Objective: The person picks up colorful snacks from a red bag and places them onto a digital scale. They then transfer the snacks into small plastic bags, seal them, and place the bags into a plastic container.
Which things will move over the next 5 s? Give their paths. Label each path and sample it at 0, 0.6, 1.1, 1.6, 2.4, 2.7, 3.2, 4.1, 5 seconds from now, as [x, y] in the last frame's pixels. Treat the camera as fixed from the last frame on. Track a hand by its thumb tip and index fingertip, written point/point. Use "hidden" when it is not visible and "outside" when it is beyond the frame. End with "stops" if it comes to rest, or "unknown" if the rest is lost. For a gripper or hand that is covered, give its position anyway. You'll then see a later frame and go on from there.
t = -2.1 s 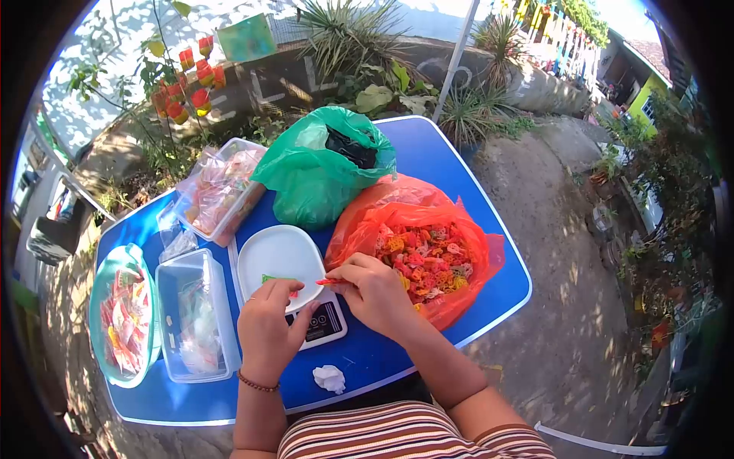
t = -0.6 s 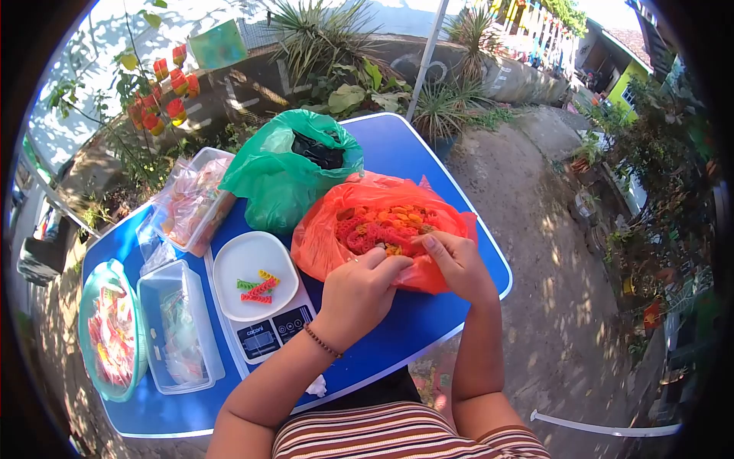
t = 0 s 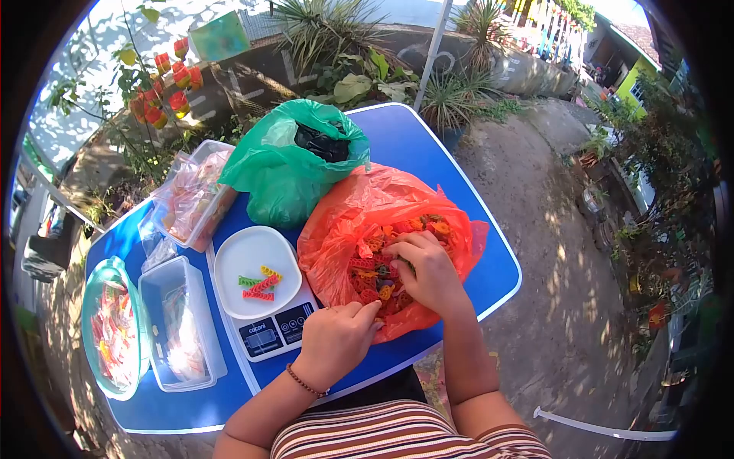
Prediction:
yellow snack stick: hidden hidden [376, 280] [244, 263] stops
left hand: [381, 331]/[377, 305] [383, 346]/[380, 313] [332, 330]/[314, 298] [235, 314]/[216, 294] [216, 333]/[217, 293] [209, 332]/[216, 292] [202, 333]/[214, 291] [202, 347]/[218, 290] [202, 348]/[218, 291]
right hand: [400, 263]/[388, 251] [426, 289]/[420, 278] [381, 295]/[387, 286] [255, 284]/[252, 279] [281, 279]/[275, 270] [280, 278]/[274, 270] [280, 279]/[276, 270] [281, 279]/[277, 271] [274, 295]/[271, 286]

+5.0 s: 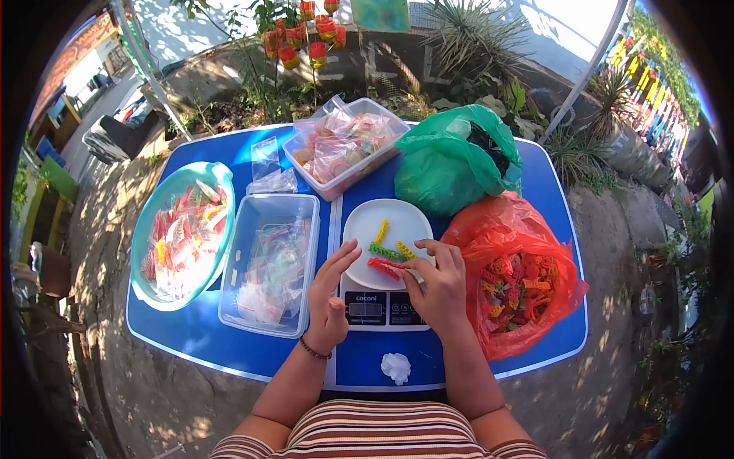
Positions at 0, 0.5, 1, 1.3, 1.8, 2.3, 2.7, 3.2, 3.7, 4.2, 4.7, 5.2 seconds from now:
red lattice snack: [383, 270] [383, 270] [383, 270] [383, 270] [383, 270] [383, 270] [383, 270] [383, 270] [383, 270] [383, 270] [383, 270] [406, 245]
yellow lattice snack: [406, 250] [410, 252] [512, 281] hidden hidden hidden hidden hidden hidden hidden hidden hidden
small clear zip bag: hidden hidden hidden hidden hidden hidden hidden hidden [347, 260] [389, 278] [344, 265] [368, 274]
left hand: [338, 302]/[357, 249] [330, 304]/[355, 250] [324, 303]/[353, 250] [331, 303]/[353, 250] [327, 302]/[350, 248] [324, 273]/[323, 249] [278, 281]/[273, 268] [288, 286]/[279, 285] [349, 245]/[354, 240] [400, 295]/[379, 243] [331, 241]/[344, 242] [377, 270]/[374, 259]
right hand: [408, 274]/[409, 265] [417, 265]/[421, 256] [503, 265]/[513, 256] [411, 247]/[414, 238] [417, 257]/[418, 247] [427, 245]/[439, 226] [309, 305]/[300, 287] [314, 298]/[302, 286] [390, 269]/[395, 233] [398, 274]/[408, 240] [404, 266]/[408, 257] [417, 257]/[415, 249]

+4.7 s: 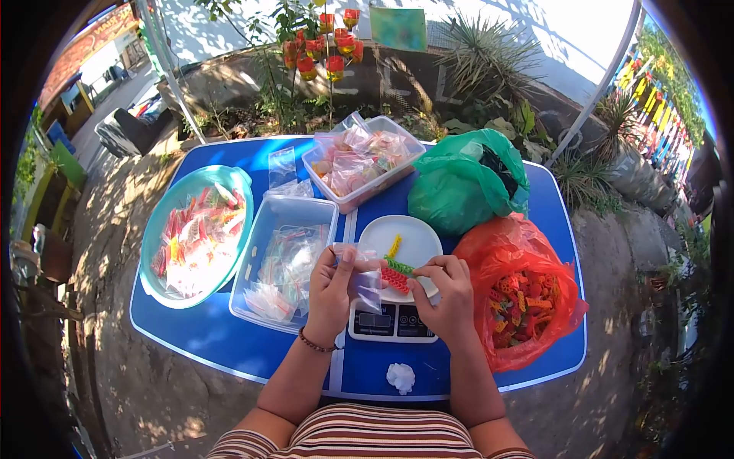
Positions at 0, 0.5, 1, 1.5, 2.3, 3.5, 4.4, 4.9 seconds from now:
green lattice snack: [400, 266] [400, 266] [400, 266] [400, 266] [426, 267] [369, 290] [379, 308] [386, 313]
red lattice snack: [395, 275] [395, 275] [395, 275] [395, 275] [395, 275] [402, 272] [426, 271] [405, 283]
red lattice snack: [396, 285] [417, 260] [409, 290] [386, 292] [380, 310] [380, 288] [388, 309] [397, 317]
small clear zip bag: [360, 275] [381, 285] [386, 305] [386, 288] [385, 295] [375, 280] [384, 300] [399, 305]
left hand: [349, 252]/[361, 253] [391, 282]/[388, 271] [402, 304]/[399, 290] [390, 275]/[394, 272] [396, 287]/[382, 276] [367, 260]/[373, 259] [393, 284]/[391, 274] [401, 292]/[403, 282]
right hand: [416, 280]/[420, 271] [428, 271]/[426, 264] [417, 285]/[410, 281] [422, 276]/[419, 263] [443, 268]/[447, 254] [411, 277]/[414, 265] [436, 268]/[431, 264] [414, 285]/[424, 276]

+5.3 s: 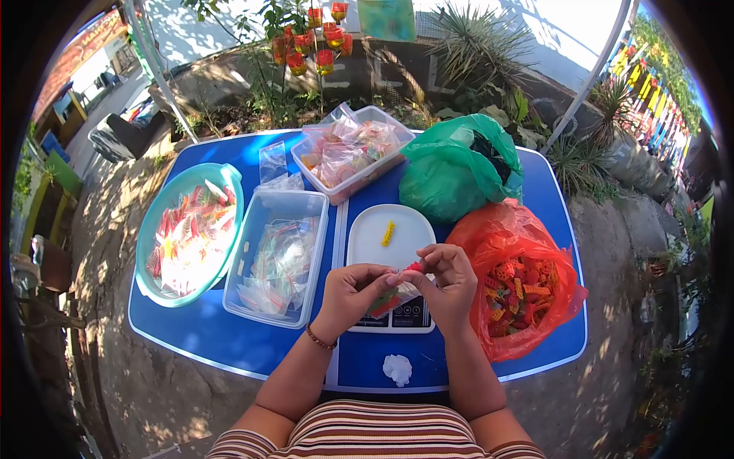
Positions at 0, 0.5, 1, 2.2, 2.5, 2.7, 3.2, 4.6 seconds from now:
green lattice snack: [383, 297] [380, 294] [352, 269] [366, 281] [369, 290] hidden hidden hidden
red lattice snack: [412, 269] [384, 262] [357, 256] [373, 271] [378, 284] hidden hidden hidden
red lattice snack: [387, 306] [384, 302] [343, 273] [359, 289] [358, 296] [374, 301] hidden hidden
yellow snack stick: [388, 233] [388, 233] [388, 233] [389, 258] [393, 265] [403, 259] [404, 271] [410, 278]
small clear zip bag: [393, 294] [386, 291] [352, 264] [367, 274] [369, 280] [373, 283] [389, 287] [391, 290]
left hand: [391, 278]/[393, 272] [382, 269]/[387, 264] [321, 241]/[339, 231] [347, 245]/[359, 237] [366, 255]/[371, 249] [386, 277]/[381, 264] [400, 291]/[401, 278] [403, 297]/[403, 271]
right hand: [404, 273]/[414, 260] [395, 278]/[398, 270] [389, 270]/[398, 240] [397, 270]/[397, 256] [402, 272]/[400, 260] [412, 261]/[414, 251] [413, 266]/[414, 256] [425, 269]/[429, 262]

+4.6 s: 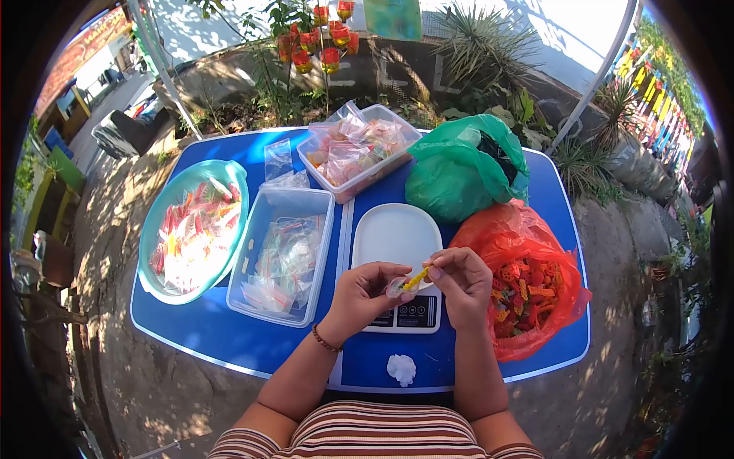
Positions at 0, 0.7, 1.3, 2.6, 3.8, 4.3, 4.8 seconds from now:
yellow snack stick: [416, 278] [403, 274] [417, 268] [394, 281] hidden hidden hidden
left hand: [409, 297]/[409, 270] [389, 267]/[407, 263] [391, 274]/[406, 261] [404, 294]/[403, 263] [391, 279]/[389, 275] [394, 279]/[387, 277] [394, 276]/[392, 260]
right hand: [432, 269]/[435, 262] [408, 276]/[416, 270] [429, 268]/[433, 261] [417, 280]/[415, 272] [413, 282]/[417, 279] [408, 279]/[413, 278] [403, 272]/[403, 260]

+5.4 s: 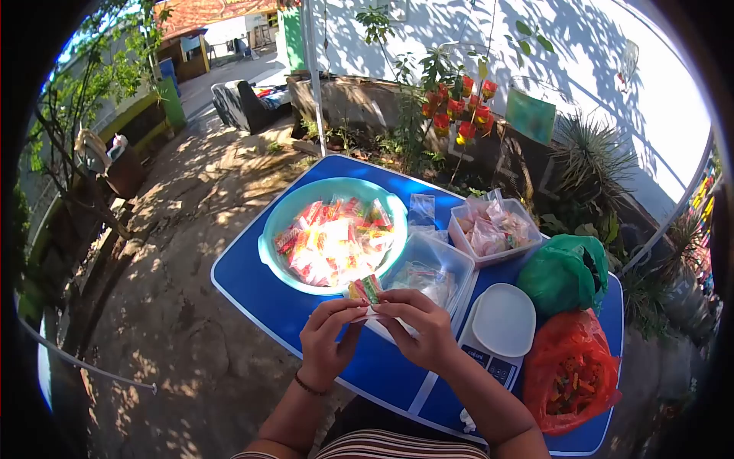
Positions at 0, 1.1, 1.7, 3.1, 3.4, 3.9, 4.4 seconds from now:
left hand: [363, 318]/[363, 308] [511, 392]/[528, 370] [540, 419]/[555, 402] [546, 355]/[568, 332] [540, 368]/[562, 352] [532, 376]/[552, 358] [540, 387]/[561, 369]
right hand: [381, 318]/[376, 305] [532, 390]/[551, 370] [574, 391]/[585, 377] [562, 375]/[567, 360] [582, 373]/[585, 368] [569, 379]/[576, 374] [584, 391]/[588, 387]

